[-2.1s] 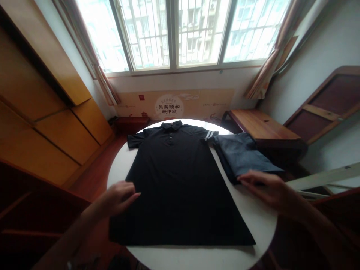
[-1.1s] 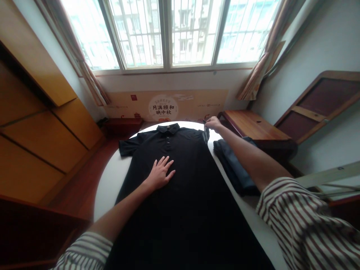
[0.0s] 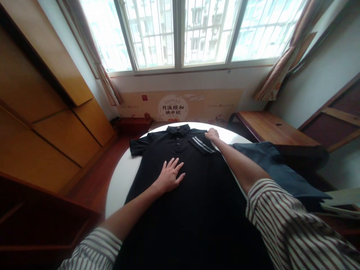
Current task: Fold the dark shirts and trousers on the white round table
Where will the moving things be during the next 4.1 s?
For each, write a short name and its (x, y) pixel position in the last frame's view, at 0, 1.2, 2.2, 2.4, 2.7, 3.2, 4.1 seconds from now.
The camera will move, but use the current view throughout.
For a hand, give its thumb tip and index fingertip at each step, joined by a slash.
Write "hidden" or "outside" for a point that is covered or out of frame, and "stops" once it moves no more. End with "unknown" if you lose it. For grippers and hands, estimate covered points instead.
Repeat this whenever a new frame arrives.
left hand: (185, 175)/(184, 164) (137, 140)/(136, 136) (157, 137)/(155, 137) (152, 134)/(150, 133) (152, 134)/(149, 135) (155, 133)/(152, 133) (153, 132)/(151, 132)

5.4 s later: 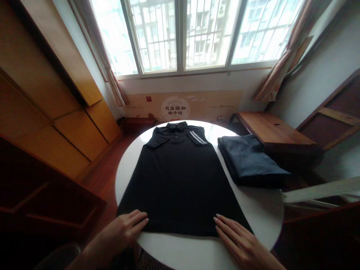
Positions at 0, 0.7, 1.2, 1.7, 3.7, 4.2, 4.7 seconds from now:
black polo shirt: (180, 178) (181, 178) (180, 180) (180, 180) (181, 186) stops
left hand: (133, 227)/(150, 222) (115, 217)/(125, 217) (107, 228)/(109, 231) (111, 230)/(125, 217) (97, 214)/(101, 216) (105, 220)/(105, 221) (108, 228)/(111, 224)
right hand: (229, 238)/(212, 230) (268, 230)/(241, 210) (261, 237)/(236, 217) (261, 243)/(249, 231) unknown

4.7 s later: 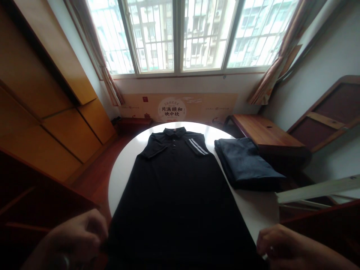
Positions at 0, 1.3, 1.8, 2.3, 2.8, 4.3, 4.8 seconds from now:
black polo shirt: (178, 191) (178, 183) (180, 179) (178, 180) (178, 180) (183, 178) (201, 177)
left hand: (100, 238)/(103, 233) (152, 134)/(150, 133) (154, 130)/(152, 129) (142, 169)/(141, 165) (129, 207)/(126, 204) unknown
right hand: (274, 262)/(263, 252) (200, 131)/(202, 132) (197, 130)/(201, 125) (199, 198)/(195, 190) (216, 236)/(206, 234) (156, 122)/(158, 120) (199, 121)/(200, 121)

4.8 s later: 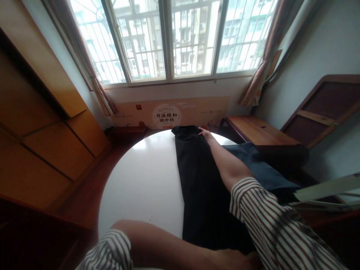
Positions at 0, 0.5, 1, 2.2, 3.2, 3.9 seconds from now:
black polo shirt: (204, 187) (205, 191) (207, 195) (208, 196) (200, 196) (199, 200)
right hand: (196, 127)/(197, 128) (197, 137)/(198, 133) outside/(228, 240) (239, 221)/(237, 198) (237, 238)/(230, 213) outside/(202, 259)

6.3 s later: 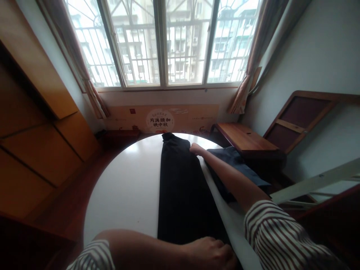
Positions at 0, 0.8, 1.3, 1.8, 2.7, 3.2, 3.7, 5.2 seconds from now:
black polo shirt: (184, 195) (186, 191) (184, 201) (184, 201) (181, 202) (181, 203) (179, 184) (178, 189)

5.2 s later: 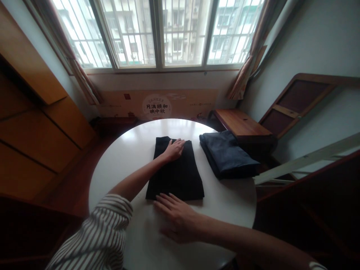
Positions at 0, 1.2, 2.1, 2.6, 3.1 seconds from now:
left hand: (183, 148)/(186, 142) (149, 178)/(157, 174) (158, 148)/(159, 148) (168, 158)/(171, 152) (164, 154)/(160, 150)
right hand: (162, 228)/(155, 201) (205, 174)/(199, 171) (190, 150)/(186, 150) (179, 151)/(178, 147) (183, 156)/(185, 149)

